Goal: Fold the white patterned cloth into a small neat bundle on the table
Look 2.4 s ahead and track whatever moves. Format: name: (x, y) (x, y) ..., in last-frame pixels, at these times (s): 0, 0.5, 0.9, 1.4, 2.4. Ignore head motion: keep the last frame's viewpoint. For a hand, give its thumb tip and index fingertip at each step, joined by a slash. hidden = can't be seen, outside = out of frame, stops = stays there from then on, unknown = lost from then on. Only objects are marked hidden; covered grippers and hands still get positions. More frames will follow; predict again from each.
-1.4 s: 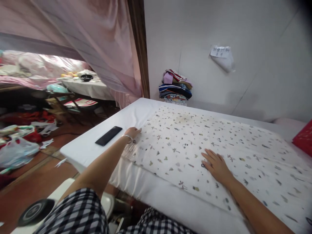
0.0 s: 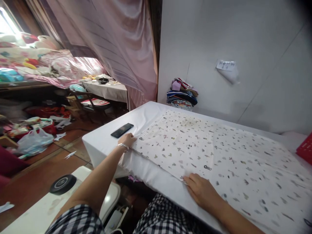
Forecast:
left hand: (136, 139)/(134, 139) (134, 138)/(132, 143) (131, 145)/(131, 144) (148, 138)/(146, 135) (169, 127)/(165, 122)
right hand: (190, 185)/(184, 181) (188, 186)/(184, 180) (187, 186)/(184, 181) (187, 186)/(183, 181) (183, 185)/(183, 179)

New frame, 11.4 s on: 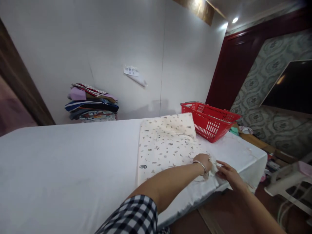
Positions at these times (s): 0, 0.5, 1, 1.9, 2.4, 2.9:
left hand: (211, 161)/(211, 162) (194, 125)/(193, 128) (206, 150)/(206, 152) (203, 159)/(203, 151) (164, 176)/(169, 169) (127, 168)/(131, 166)
right hand: (217, 166)/(216, 162) (215, 157)/(214, 153) (209, 153)/(210, 150) (212, 146)/(212, 141) (221, 140)/(221, 136) (217, 137)/(216, 133)

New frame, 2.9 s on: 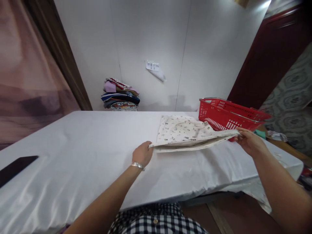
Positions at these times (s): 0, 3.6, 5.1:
white patterned cloth: (186, 133) (149, 81) (152, 138)
left hand: (150, 147)/(152, 147) (111, 45)/(110, 39) (107, 167)/(112, 165)
right hand: (237, 132)/(237, 128) (191, 65)/(193, 61) (194, 157)/(192, 157)

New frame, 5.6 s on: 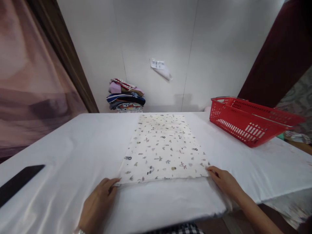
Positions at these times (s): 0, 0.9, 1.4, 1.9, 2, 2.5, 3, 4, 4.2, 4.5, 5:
left hand: (114, 185)/(120, 181) (147, 178)/(150, 177) (151, 174)/(151, 174) (150, 173)/(151, 174) (149, 169)/(150, 171) (150, 175)/(150, 175) (151, 178)/(152, 176) (144, 173)/(150, 174) stops
right hand: (209, 172)/(206, 172) (183, 177)/(179, 174) (185, 171)/(179, 169) (182, 172)/(178, 170) (183, 168)/(178, 166) (185, 171)/(181, 171) (188, 173)/(182, 172) (190, 175)/(182, 171) (197, 176)/(188, 171) (218, 166)/(213, 163) (207, 167)/(211, 170)

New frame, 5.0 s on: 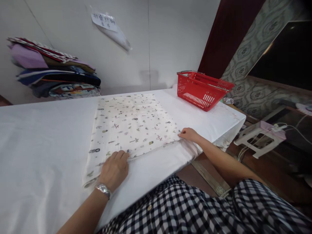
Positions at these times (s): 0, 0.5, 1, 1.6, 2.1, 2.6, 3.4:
white patterned cloth: (131, 125) (130, 125) (130, 126) (130, 127) (137, 127) (138, 127) (136, 129)
left hand: (123, 161)/(128, 159) (123, 161)/(128, 159) (123, 161)/(128, 158) (121, 164)/(128, 161) (126, 165)/(134, 161) (105, 175)/(113, 171) (91, 184)/(104, 176)
right hand: (179, 135)/(181, 136) (180, 132)/(180, 131) (179, 134)/(182, 136) (179, 134)/(182, 135) (184, 135)/(184, 133) (182, 138)/(176, 135) (178, 146)/(172, 138)

